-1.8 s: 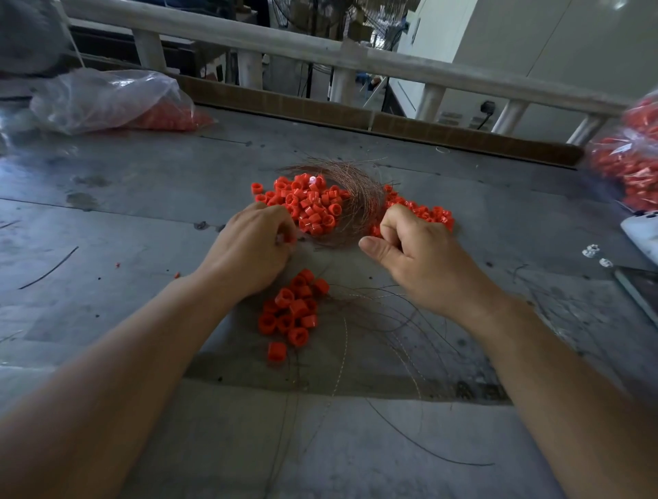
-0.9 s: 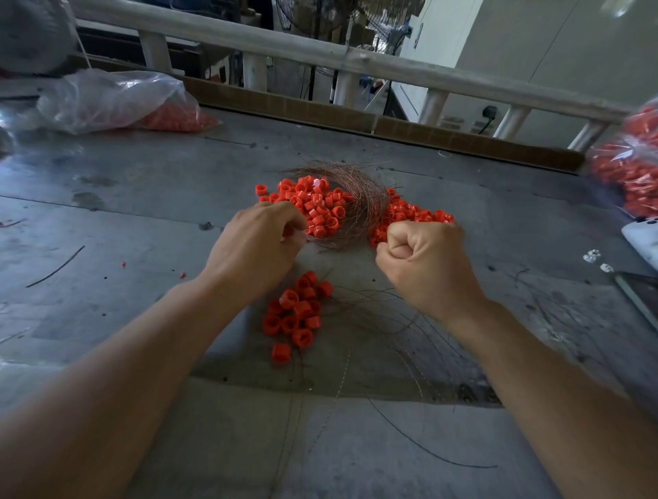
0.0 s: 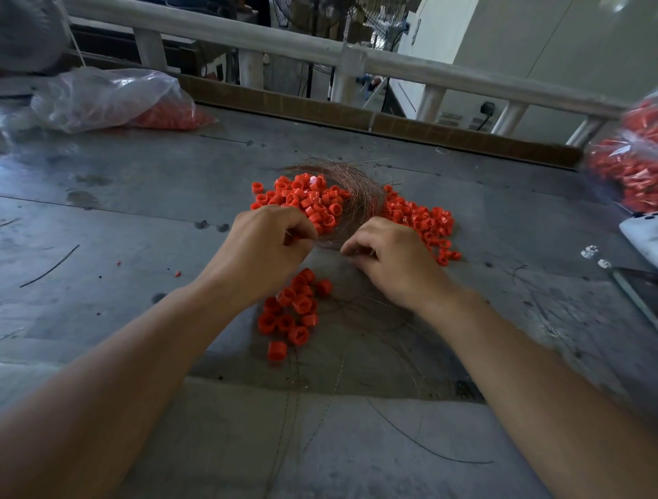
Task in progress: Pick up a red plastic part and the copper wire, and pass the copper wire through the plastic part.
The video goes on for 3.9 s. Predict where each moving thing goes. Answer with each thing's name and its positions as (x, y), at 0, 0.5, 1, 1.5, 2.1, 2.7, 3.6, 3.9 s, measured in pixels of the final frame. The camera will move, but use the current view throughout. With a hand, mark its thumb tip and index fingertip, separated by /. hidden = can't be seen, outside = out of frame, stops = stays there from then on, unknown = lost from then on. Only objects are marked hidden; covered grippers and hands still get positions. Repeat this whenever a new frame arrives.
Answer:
red plastic cap: hidden hidden hidden (337, 231) (341, 227) (339, 220) (342, 216) (344, 218)
thin copper wire: hidden (353, 223) (351, 236) (383, 185) (365, 221) (356, 228) stops
left hand: (309, 236)/(317, 235) (338, 241)/(350, 214) (347, 235)/(357, 227) (335, 245)/(350, 224) (332, 245)/(347, 220) (333, 244)/(349, 216) (323, 230)/(354, 208) (333, 233)/(358, 211)
right hand: (349, 253)/(337, 243) (348, 221)/(371, 195) (329, 249)/(327, 204) (398, 186)/(402, 149) (371, 215)/(368, 219) (358, 229)/(358, 235) (364, 223)/(369, 233) (351, 234)/(353, 243)

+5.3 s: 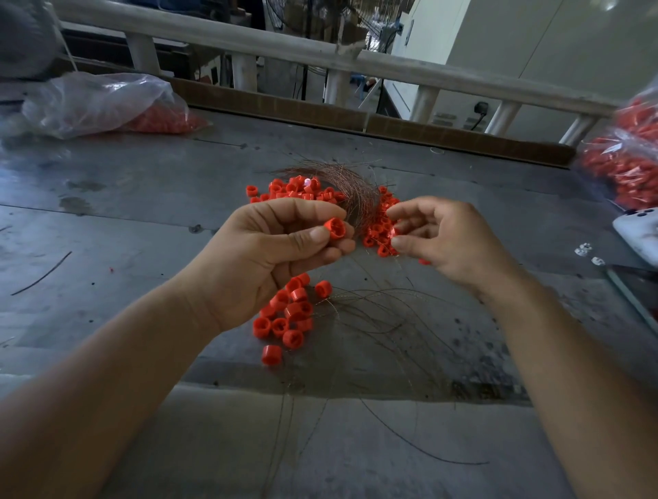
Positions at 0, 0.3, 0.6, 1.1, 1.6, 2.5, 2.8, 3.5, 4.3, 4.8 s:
red plastic cap: (334, 228) (334, 243) (335, 244) (331, 242) (337, 249) (343, 255) (347, 253) (346, 255) (341, 265) (350, 242)
thin copper wire: (362, 270) (356, 281) (356, 282) (352, 283) (355, 295) (359, 300) (360, 311) (363, 306) (361, 315) (358, 298)
small red plastic insert: (394, 234) (364, 227) (350, 235) (340, 241) (342, 248) hidden hidden hidden hidden hidden
left hand: (321, 244)/(348, 227) (326, 254)/(350, 236) (329, 255)/(346, 235) (329, 254)/(343, 234) (333, 258)/(345, 242) (337, 263)/(362, 243) (341, 255)/(359, 220) (353, 283)/(364, 204) (365, 279)/(367, 184) (345, 245)/(353, 193)
right hand: (384, 244)/(379, 217) (362, 240)/(352, 214) (342, 245)/(341, 226) (335, 250)/(330, 224) (333, 260)/(330, 234) (335, 264)/(330, 228) (326, 259)/(318, 253) (330, 262)/(325, 245) (329, 272)/(321, 269) (335, 251)/(323, 217)

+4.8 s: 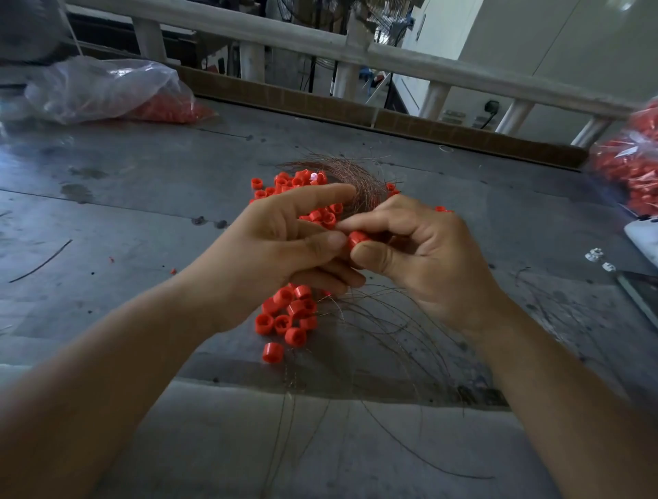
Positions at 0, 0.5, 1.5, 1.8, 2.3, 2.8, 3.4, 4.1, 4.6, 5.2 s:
red plastic cap: (358, 240) (352, 239) (351, 256) (351, 257) (352, 259) (338, 226) (305, 276) (297, 286) stops
thin copper wire: (365, 298) (366, 296) (362, 310) (360, 309) (365, 315) (356, 275) (358, 264) (340, 290) hidden hidden
red plastic cap: hidden hidden hidden hidden hidden hidden hidden (277, 218) (279, 223) (302, 239)
left hand: (353, 242)/(362, 189) (348, 258)/(367, 239) (376, 272)/(373, 208) (369, 287)/(376, 207) (372, 280)/(375, 177) (346, 234)/(352, 181) (332, 251)/(328, 236) (265, 222)/(275, 186) (269, 222)/(279, 207) (304, 241)/(323, 227)
right hand: (343, 249)/(331, 213) (346, 250)/(353, 201) (328, 249)/(330, 257) (328, 256)/(331, 257) (336, 254)/(336, 262) (344, 249)/(331, 212) (355, 259)/(357, 263) (332, 287)/(340, 286) (357, 252)/(364, 258) (355, 254)/(332, 245)

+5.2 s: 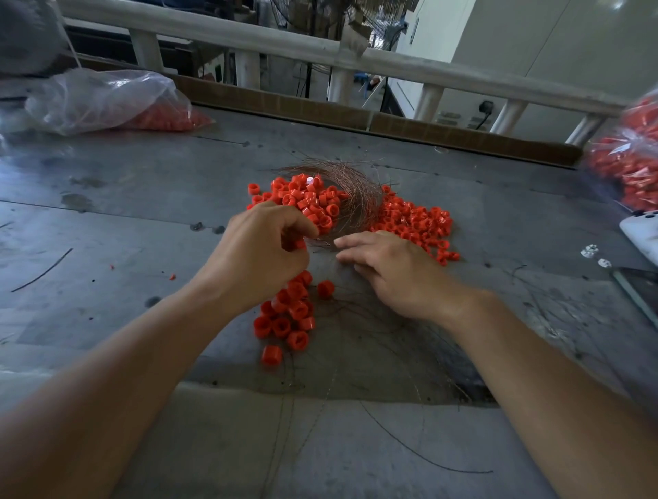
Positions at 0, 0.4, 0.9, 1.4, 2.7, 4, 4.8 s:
red plastic cap: (299, 243) (300, 236) (319, 234) (327, 234) (344, 221) (340, 232) (341, 234)
thin copper wire: hidden (358, 238) (367, 222) (344, 240) (365, 229) (389, 269) (390, 270)
left hand: (301, 246)/(320, 231) (308, 246)/(319, 228) (329, 255)/(331, 226) (342, 256)/(343, 223) (324, 241)/(354, 198) (331, 253)/(356, 229) (332, 252)/(356, 229)
right hand: (352, 257)/(330, 249) (362, 240)/(357, 230) (370, 214)/(374, 216) (345, 235)/(350, 244) (369, 218)/(371, 230) (404, 238)/(397, 234) (417, 260)/(418, 254)

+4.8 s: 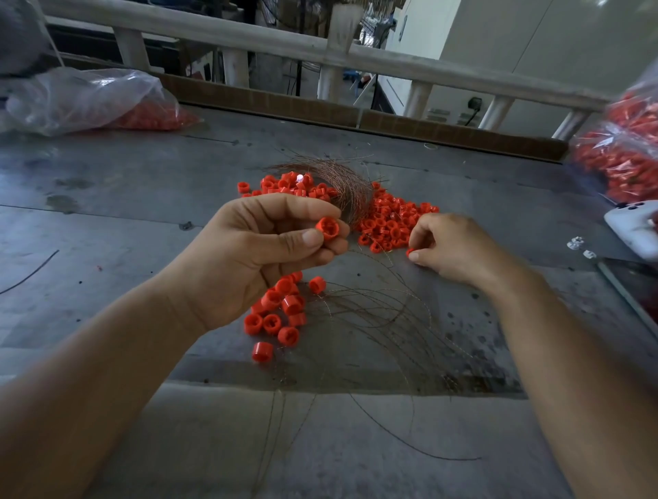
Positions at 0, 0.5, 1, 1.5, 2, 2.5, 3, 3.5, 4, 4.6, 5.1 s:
red plastic cap: (327, 227) (323, 228) (322, 232) (320, 233) (324, 241) (329, 247) (331, 249) (338, 265) (337, 257) (308, 219) (292, 221)
thin copper wire: (376, 262) (367, 259) (371, 266) (355, 284) (358, 290) (357, 294) (358, 296) (361, 309) (357, 314) (333, 246) (341, 233)
small red plastic insert: (410, 251) (382, 218) (363, 219) (328, 232) (330, 240) hidden hidden hidden hidden hidden hidden
left hand: (319, 246)/(342, 222) (309, 247)/(339, 227) (313, 251)/(341, 229) (318, 249)/(330, 225) (322, 254)/(333, 233) (325, 259)/(342, 241) (325, 264)/(347, 249) (328, 275)/(346, 238) (367, 265)/(358, 190) (302, 210)/(332, 180) (290, 227)/(325, 182)
right hand: (407, 254)/(408, 248) (384, 214)/(366, 213) (357, 222)/(346, 212) (322, 239)/(320, 215) (324, 251)/(319, 226) (322, 259)/(323, 231) (322, 261)/(323, 235) (318, 278)/(307, 260) (332, 263)/(323, 255) (328, 254)/(312, 231) (349, 237)/(338, 225)

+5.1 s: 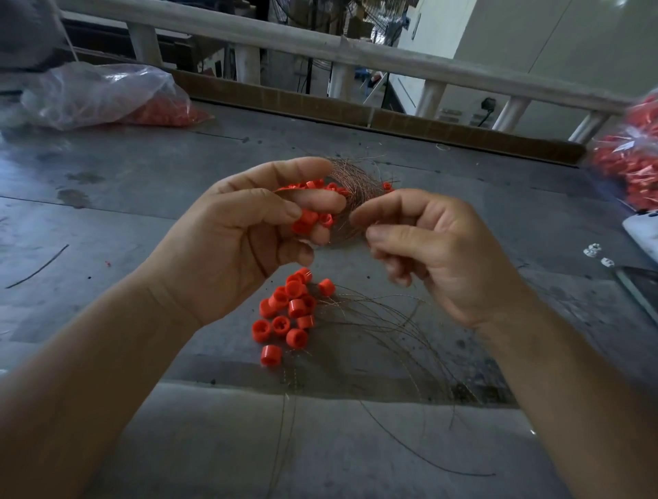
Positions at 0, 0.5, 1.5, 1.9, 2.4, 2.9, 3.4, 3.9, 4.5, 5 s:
red plastic cap: (304, 221) (310, 256) (311, 277) stops
thin copper wire: (355, 235) (359, 267) hidden hidden hidden hidden hidden hidden hidden hidden
red plastic cap: hidden hidden (279, 225) (281, 236) (286, 240) (305, 230) (302, 234) (305, 236) hidden hidden
thin copper wire: hidden hidden hidden hidden hidden hidden hidden (368, 222) (303, 250) (346, 292)
left hand: (303, 228)/(340, 182) (322, 267)/(331, 253) (276, 235)/(282, 189) (264, 227)/(287, 212) (287, 217)/(305, 212) (307, 237)/(322, 223) (312, 241)/(326, 226) (312, 243)/(327, 224) (338, 260)/(361, 239) (343, 245)/(350, 230)
right hand: (363, 238)/(352, 226) (358, 269)/(358, 264) (367, 244)/(376, 255) (371, 240)/(380, 251) (397, 225)/(399, 234) (348, 245)/(352, 215) (351, 238)/(350, 220) (380, 221)/(373, 204) (332, 252)/(329, 233) (323, 254)/(330, 194)

